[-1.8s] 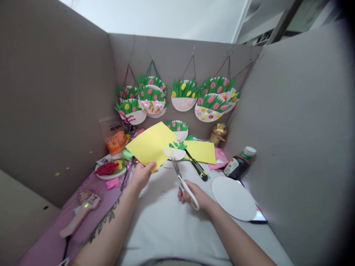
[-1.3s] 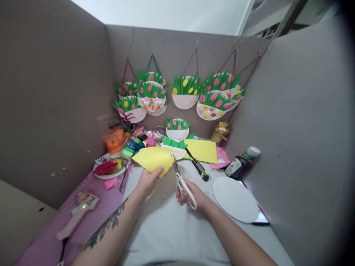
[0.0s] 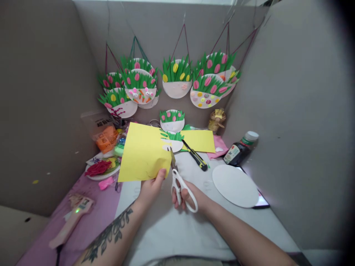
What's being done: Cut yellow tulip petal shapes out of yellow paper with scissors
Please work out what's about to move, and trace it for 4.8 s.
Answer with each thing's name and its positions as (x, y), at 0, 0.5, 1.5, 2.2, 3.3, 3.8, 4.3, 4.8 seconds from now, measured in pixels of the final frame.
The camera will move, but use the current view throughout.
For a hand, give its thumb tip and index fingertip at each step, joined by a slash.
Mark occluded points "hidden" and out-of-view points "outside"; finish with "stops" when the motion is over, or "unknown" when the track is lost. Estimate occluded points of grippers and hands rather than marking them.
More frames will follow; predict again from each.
left hand: (164, 170)/(163, 176) (163, 170)/(163, 177) (159, 168)/(160, 165) (154, 168)/(156, 162) (157, 165)/(150, 154) (157, 167)/(150, 157) stops
right hand: (185, 190)/(174, 195) (183, 192)/(174, 192) (185, 194)/(178, 194) (181, 200)/(182, 197) (178, 199)/(178, 197) (178, 202)/(178, 197) (180, 201)/(179, 199) (177, 205)/(180, 199)

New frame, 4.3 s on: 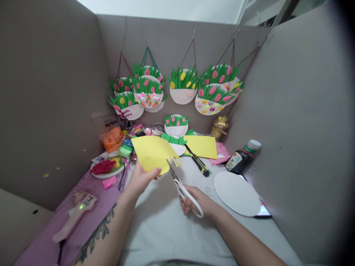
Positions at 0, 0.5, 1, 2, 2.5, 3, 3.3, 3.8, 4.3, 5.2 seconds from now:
yellow paper sheet with oval holes: (155, 152) (157, 153) (157, 155) (166, 158) (163, 159) (164, 159) (163, 160) (163, 161) (165, 163) (171, 154)
white-handled scissors: (183, 189) (184, 189) (183, 191) (183, 194) (183, 195) (183, 195) (183, 195) (184, 196) (184, 197) (179, 190)
left hand: (162, 168)/(154, 157) (161, 169)/(154, 157) (158, 172)/(153, 157) (154, 179)/(154, 157) (153, 180)/(154, 159) (155, 180)/(156, 160) (154, 180)/(155, 157) (152, 178)/(153, 155) (152, 175)/(152, 153) (161, 165)/(159, 176)
right hand: (183, 203)/(182, 201) (180, 207)/(183, 201) (183, 210)/(183, 203) (191, 213)/(185, 206) (190, 215)/(186, 208) (190, 214)/(185, 208) (191, 215)/(187, 208) (192, 215)/(186, 208) (191, 216)/(188, 208) (178, 204)/(179, 199)

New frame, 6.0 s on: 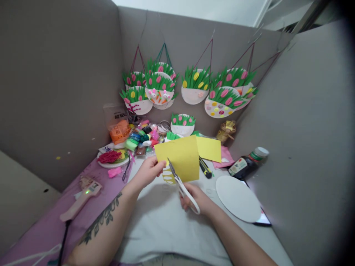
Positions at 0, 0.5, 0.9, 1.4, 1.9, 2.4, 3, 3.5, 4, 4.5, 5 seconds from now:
yellow paper sheet with oval holes: (180, 158) (182, 161) (182, 159) (182, 160) (183, 164) (184, 167) (184, 168) (183, 170) stops
left hand: (167, 162)/(162, 169) (166, 159)/(162, 167) (167, 160)/(164, 169) (167, 162)/(164, 169) (167, 163)/(165, 170) (167, 165)/(164, 173) (166, 166)/(163, 174) stops

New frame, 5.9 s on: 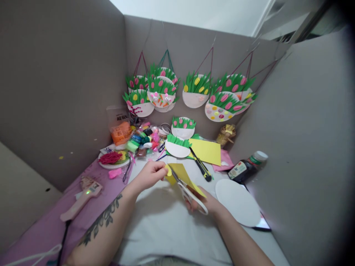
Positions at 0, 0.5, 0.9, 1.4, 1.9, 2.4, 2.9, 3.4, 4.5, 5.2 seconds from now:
left hand: (166, 170)/(163, 178) (169, 164)/(169, 171) (171, 166)/(169, 174) (169, 166)/(166, 175) (169, 170)/(166, 177) (170, 164)/(169, 172) (168, 167)/(164, 176) stops
right hand: (188, 208)/(186, 204) (191, 200)/(181, 200) (183, 203)/(183, 198) (188, 204)/(184, 198) (192, 206)/(189, 201) (188, 203)/(184, 196) (189, 205)/(185, 199) (191, 205)/(189, 199) stops

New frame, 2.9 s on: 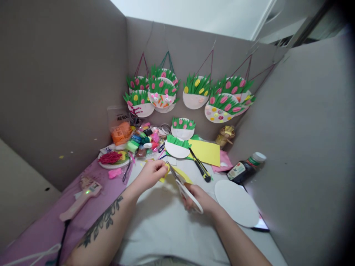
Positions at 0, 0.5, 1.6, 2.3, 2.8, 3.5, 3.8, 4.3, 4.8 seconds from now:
yellow paper sheet with oval holes: (180, 175) (180, 176) (180, 176) (180, 176) (189, 169) (187, 168) (188, 167) (188, 153) (174, 176)
white-handled scissors: (185, 190) (187, 191) (186, 191) (186, 191) (189, 186) (203, 172) (209, 170) (218, 175) hidden
small yellow paper cutout: (167, 168) (167, 170) (167, 170) (167, 170) (157, 171) (147, 172) stops
left hand: (167, 168)/(163, 176) (166, 168)/(164, 176) (165, 169)/(162, 176) (166, 170)/(161, 176) (160, 163)/(158, 169) (148, 157)/(149, 158) (173, 162)/(172, 155) (174, 148)/(171, 147) (169, 147)/(166, 143)
right hand: (188, 205)/(184, 199) (190, 205)/(188, 200) (190, 206)/(187, 201) (188, 205)/(187, 200) (191, 202)/(189, 195) (198, 179)/(198, 180) (207, 171)/(201, 174) (209, 172)/(210, 171) unknown

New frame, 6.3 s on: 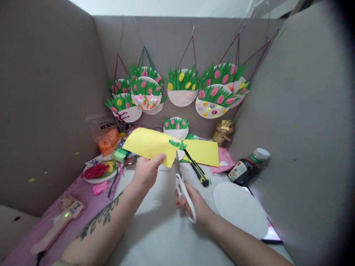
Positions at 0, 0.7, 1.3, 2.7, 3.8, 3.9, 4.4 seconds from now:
yellow paper sheet with oval holes: (151, 145) (156, 152) (157, 153) (152, 143) (155, 141) stops
left hand: (167, 153)/(164, 142) (172, 159)/(169, 152) (173, 159)/(169, 151) (169, 156)/(166, 145) (167, 160)/(167, 148) stops
right hand: (177, 199)/(176, 194) (186, 196)/(179, 193) (183, 197)/(180, 193) (183, 207)/(181, 198) (184, 209)/(182, 201) stops

